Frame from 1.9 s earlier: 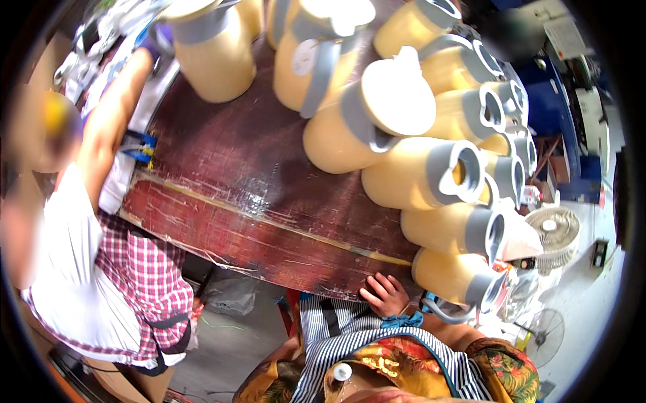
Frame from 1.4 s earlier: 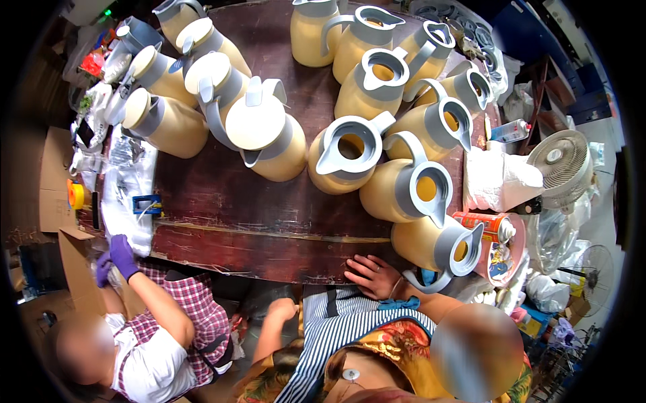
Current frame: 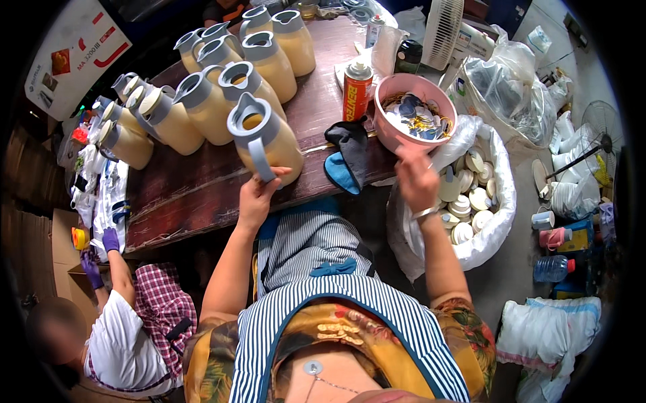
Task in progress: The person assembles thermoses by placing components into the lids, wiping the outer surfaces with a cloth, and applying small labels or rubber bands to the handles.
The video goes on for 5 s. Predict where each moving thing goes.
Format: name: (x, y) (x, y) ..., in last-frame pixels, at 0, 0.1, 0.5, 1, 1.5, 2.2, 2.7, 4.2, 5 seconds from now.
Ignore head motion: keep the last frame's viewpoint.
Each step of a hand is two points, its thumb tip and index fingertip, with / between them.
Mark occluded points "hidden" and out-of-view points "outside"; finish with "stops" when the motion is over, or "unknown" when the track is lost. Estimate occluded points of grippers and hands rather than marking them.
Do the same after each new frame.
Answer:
cream thermos jug with grey handle: (266, 143) (264, 143) (264, 143) (264, 143) (264, 143) (261, 140) (250, 137) (250, 216) (221, 248)
round blue and white tag with gold string: hidden hidden hidden (429, 91) (355, 85) (264, 150) (236, 131) (218, 188) (184, 205)
cream thermos lid with grey lever: hidden hidden hidden hidden hidden hidden hidden (267, 184) (194, 225)
left hand: (279, 183)/(280, 174) (273, 199)/(263, 188) (227, 245)/(224, 247) (226, 242)/(225, 239) (217, 262)/(214, 262) (268, 170)/(267, 161) (241, 150)/(236, 127) (253, 211)/(240, 195) (247, 207)/(232, 192)
right hand: (401, 164)/(400, 151) (420, 125)/(420, 117) (420, 111)/(424, 106) (439, 95)/(438, 96) (376, 105)/(370, 98) (291, 149)/(291, 142) (274, 143)/(273, 136) (303, 209)/(259, 170) (272, 231)/(238, 186)

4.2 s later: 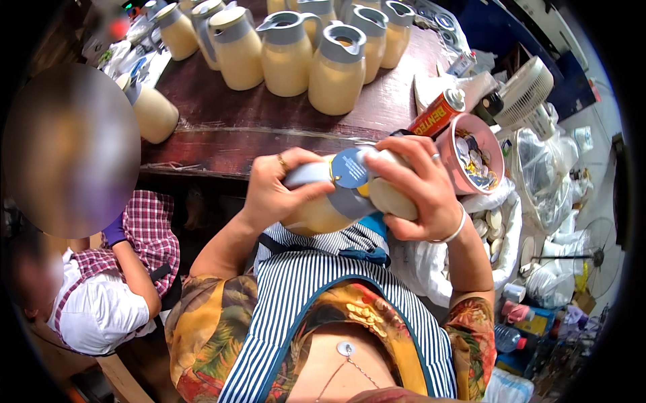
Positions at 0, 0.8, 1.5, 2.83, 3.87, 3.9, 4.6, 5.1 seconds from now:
cream thermos jug with grey handle: (328, 199) (287, 218) (319, 196) (203, 96) stops
cream thermos jug with grey handle: (336, 73) (336, 73) (336, 73) (367, 113) (365, 116) (365, 116) (365, 116) (360, 123)
round blue and white tag with gold string: (349, 168) (278, 163) (292, 170) (166, 102) stops
round blue and white tag with gold string: hidden hidden hidden hidden (418, 185) (412, 183) (393, 138) (354, 117)
cream thermos lid with grey lever: (394, 186) (341, 192) (360, 162) (178, 64) stops
left hand: (331, 194)/(322, 170) (333, 190)/(317, 164) (331, 185)/(316, 161) (370, 98)/(374, 108) (415, 185)/(414, 177) (408, 183)/(408, 176) (327, 124)/(322, 115) (344, 101)/(373, 96)
right hand: (392, 218)/(376, 162) (351, 226)/(343, 166) (336, 179)/(311, 138) (467, 144)/(470, 137) (427, 174)/(421, 174) (420, 176)/(416, 174) (389, 141)/(391, 134) (352, 138)/(369, 111)

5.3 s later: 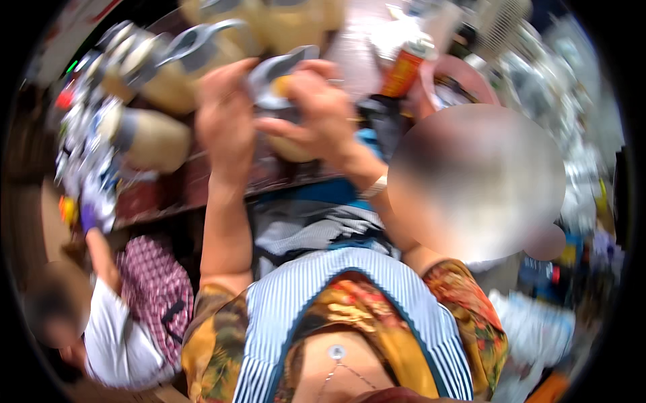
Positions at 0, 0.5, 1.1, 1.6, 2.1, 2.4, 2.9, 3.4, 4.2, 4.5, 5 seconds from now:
cream thermos jug with grey handle: (288, 106) (291, 119) (309, 154) (299, 201) (258, 170) (271, 194) (288, 111) (270, 97) stops
blue and dark grey cloth: (378, 126) (378, 126) (378, 126) (378, 126) (378, 126) (378, 126) (378, 126) (362, 151) (345, 137) (341, 115) (341, 125)
orange spray can: (406, 66) (406, 66) (406, 66) (406, 66) (406, 66) (406, 66) (406, 66) (406, 66) (383, 148) (384, 171) (382, 177)
round blue and white tag with gold string: (275, 120) (277, 134) (279, 151) (281, 181) (268, 148) hidden hidden hidden hidden hidden hidden
cream thermos lid with grey lever: hidden hidden (473, 160) (333, 210) (317, 132) (294, 154) (279, 68) (250, 58) stops
left hand: (244, 82)/(238, 63) (251, 141)/(247, 138) (292, 183)/(275, 179) (294, 222)/(273, 203) (302, 186)/(280, 166) (240, 166)/(227, 152) (266, 115)/(249, 121) (344, 141)/(334, 121) (324, 109)/(332, 106) (362, 118)/(356, 105) (363, 120)/(356, 108)
right hand: (266, 125)/(291, 93) (474, 198)/(475, 191) (465, 191)/(508, 145) (358, 239)/(307, 222) (327, 142)/(301, 115) (320, 253)/(245, 231) (339, 114)/(359, 84) (357, 189)/(354, 179) (363, 136)/(368, 90) (363, 145)/(365, 109) (360, 144)/(365, 114)

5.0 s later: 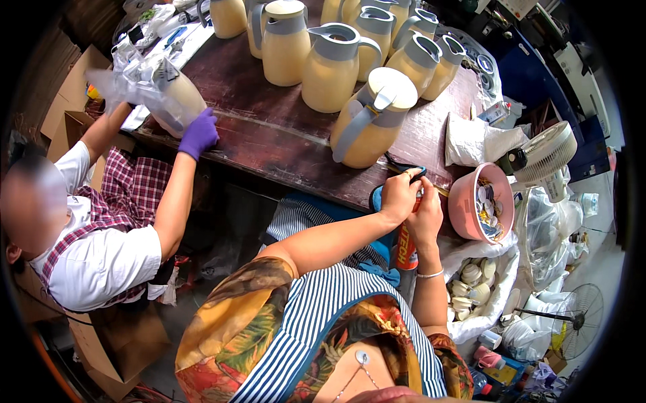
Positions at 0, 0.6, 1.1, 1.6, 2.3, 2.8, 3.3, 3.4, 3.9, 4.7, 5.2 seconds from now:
cream thermos jug with grey handle: (369, 123) (369, 123) (369, 123) (369, 123) (369, 123) (369, 123) (382, 113) (384, 109) (382, 112) (418, 131) (420, 128)
blue and dark grey cloth: (396, 176) (402, 176) (400, 181) (402, 177) (391, 191) (399, 197) (353, 187) (356, 178) (360, 182) (359, 195) (358, 203)
orange spray can: (408, 232) (402, 231) (399, 230) (403, 230) (456, 185) (460, 164) stops
round blue and white tag with gold string: hidden hidden hidden hidden hidden hidden hidden (371, 99) (379, 113) (423, 138) (434, 132)
cream thermos lid with grey lever: (392, 90) (392, 90) (392, 90) (392, 90) (392, 90) (392, 90) (401, 82) (396, 71) (408, 85) (445, 107) (452, 103)
left hand: (418, 182)/(417, 170) (411, 184)/(408, 173) (401, 174)/(406, 175) (402, 177)/(407, 179) (383, 173)/(389, 170) (395, 184)/(404, 172) (366, 143)/(369, 135) (379, 133)/(382, 132) (383, 143)/(390, 144) (426, 167)/(432, 159) (358, 66)/(367, 50)
right hand: (406, 198)/(423, 178) (397, 202)/(416, 180) (405, 209)/(417, 184) (397, 205)/(415, 184) (459, 170)/(499, 168) (402, 185)/(403, 174) (359, 169)/(363, 163) (366, 157)/(373, 153) (377, 149)/(372, 149) (419, 181)/(422, 179) (380, 185)/(381, 181)

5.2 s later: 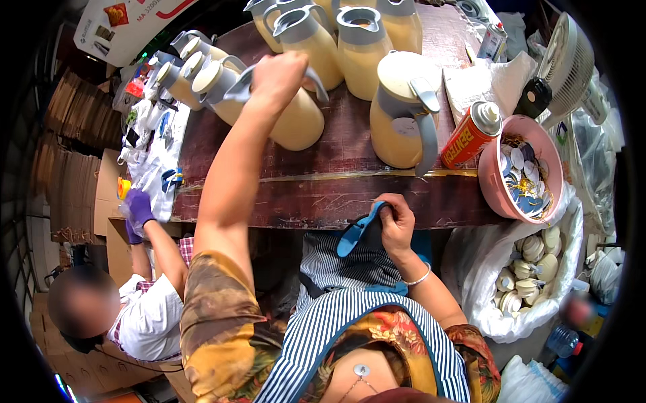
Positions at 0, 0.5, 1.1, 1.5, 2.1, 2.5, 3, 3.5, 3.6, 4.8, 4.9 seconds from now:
cream thermos jug with grey handle: (288, 109) (285, 171) (272, 183) (286, 185) stops
cream thermos jug with grey handle: (311, 48) (311, 48) (311, 48) (304, 51) (272, 119) (293, 108) (285, 110) (248, 137) stops
cream thermos jug with grey handle: (363, 54) (363, 54) (363, 54) (363, 54) (363, 54) (363, 54) (363, 54) (364, 58) (337, 75) (298, 103) (297, 108)
blue and dark grey cloth: (363, 232) (321, 189) (343, 198) (342, 216) (318, 155) (321, 140) (325, 152) (342, 167) (339, 167) (334, 146) (340, 152)
left hand: (303, 86)/(300, 63) (281, 191)/(264, 179) (295, 185)/(296, 167) (315, 6)/(285, 2) (250, 108)/(252, 101) (263, 101)/(267, 90) (280, 102)/(289, 95) (380, 38)/(369, 26) (350, 43)/(347, 40) (315, 108)/(310, 87) (314, 112)/(312, 91)
right hand: (384, 201)/(382, 198) (317, 154)/(316, 152) (360, 149)/(350, 151) (341, 169)/(334, 170) (325, 107)/(321, 104) (338, 101)/(327, 97) (332, 116)/(324, 121) (346, 136)/(341, 144) (348, 136)/(342, 144) (344, 109)/(341, 111) (348, 115)/(346, 119)

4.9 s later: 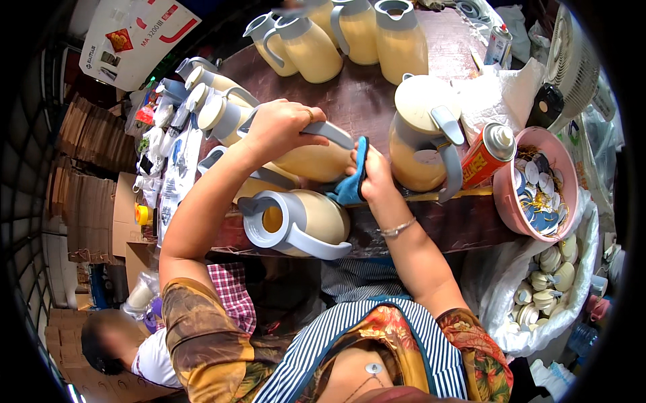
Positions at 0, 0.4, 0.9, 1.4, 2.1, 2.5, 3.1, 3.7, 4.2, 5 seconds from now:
cream thermos jug with grey handle: (401, 42) (404, 43) (341, 94) (325, 110) (334, 133) stops
cream thermos jug with grey handle: (310, 48) (310, 48) (310, 48) (310, 48) (310, 48) (324, 52) (355, 61) (360, 74) (351, 75) (333, 80)
cream thermos jug with grey handle: (357, 30) (357, 30) (357, 30) (357, 30) (357, 30) (357, 30) (357, 30) (357, 30) (357, 30) (389, 36)
blue and dark grey cloth: (352, 179) (356, 199) (359, 192) (353, 153) (369, 199) (372, 193) (363, 100) (374, 116) (377, 158) (373, 100)
left hand: (322, 145)/(318, 123) (406, 15)/outside (341, 73)/(346, 40) (319, 96)/(322, 82) (301, 29)/(307, 17) (297, 47)/(296, 47) (325, 17)/(336, 25) (324, 26)/(334, 32) (330, 75)/(330, 80) (353, 46)/(364, 41)
right hand: (358, 141)/(356, 145) (359, 172)/(362, 173) (368, 164)/(367, 167) (379, 118)/(370, 118) (377, 172)/(372, 179) (385, 167)/(380, 170) (372, 72)/(373, 71) (386, 81)/(377, 79) (376, 120)/(375, 125) (394, 75)/(389, 72)

